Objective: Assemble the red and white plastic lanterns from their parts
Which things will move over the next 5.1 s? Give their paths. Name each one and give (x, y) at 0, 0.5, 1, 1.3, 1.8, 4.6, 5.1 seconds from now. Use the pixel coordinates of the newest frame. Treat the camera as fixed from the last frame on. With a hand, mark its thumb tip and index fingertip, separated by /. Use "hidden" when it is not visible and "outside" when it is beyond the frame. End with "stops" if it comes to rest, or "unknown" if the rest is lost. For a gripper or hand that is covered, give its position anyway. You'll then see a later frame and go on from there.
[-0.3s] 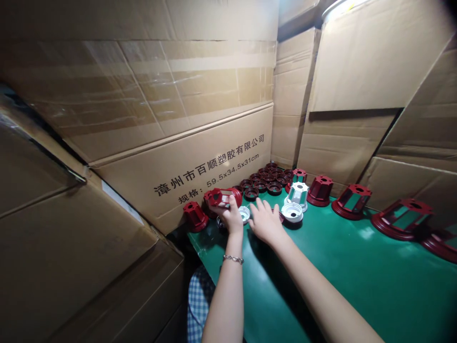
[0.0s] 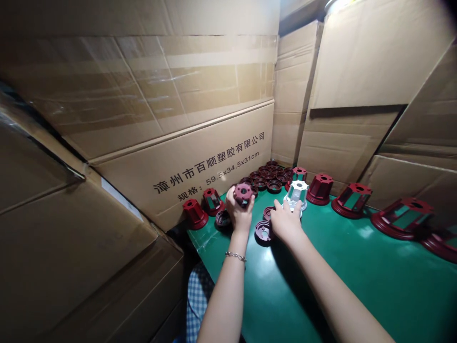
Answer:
red lantern body: (242, 196) (243, 195) (257, 197) (264, 201) (265, 216) hidden hidden
red round lantern cap: (271, 214) (281, 192) (288, 188) (284, 184) (289, 187) hidden hidden
left hand: (252, 197)/(234, 188) (253, 197)/(234, 188) (266, 200)/(251, 187) (272, 205)/(260, 189) (262, 209)/(269, 201) unknown
right hand: (277, 216)/(271, 216) (287, 183)/(278, 188) (296, 179)/(286, 174) (285, 184)/(279, 173) (297, 175)/(287, 171) unknown

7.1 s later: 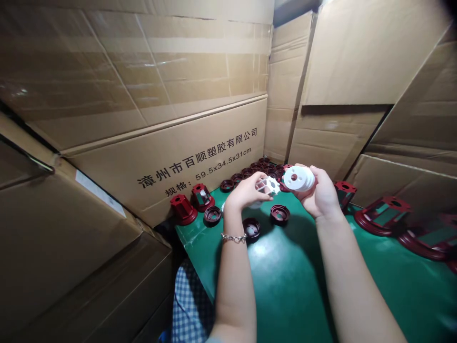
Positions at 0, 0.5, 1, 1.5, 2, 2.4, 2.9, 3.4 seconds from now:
white lantern body: (265, 188) (275, 191) (270, 191) (268, 179) (270, 163) (268, 162) (269, 163) (267, 166)
left hand: (272, 199)/(269, 180) (280, 206)/(281, 185) (275, 201)/(277, 182) (273, 191)/(274, 173) (270, 177)/(286, 162) (270, 175)/(288, 162) (273, 174)/(286, 161) (271, 175)/(283, 161)
right hand: (309, 168)/(297, 165) (308, 168)/(297, 163) (306, 168)/(294, 163) (306, 163)/(304, 158) (312, 157)/(304, 162) (313, 155)/(302, 163) (314, 166)/(303, 160) (301, 168)/(301, 161)

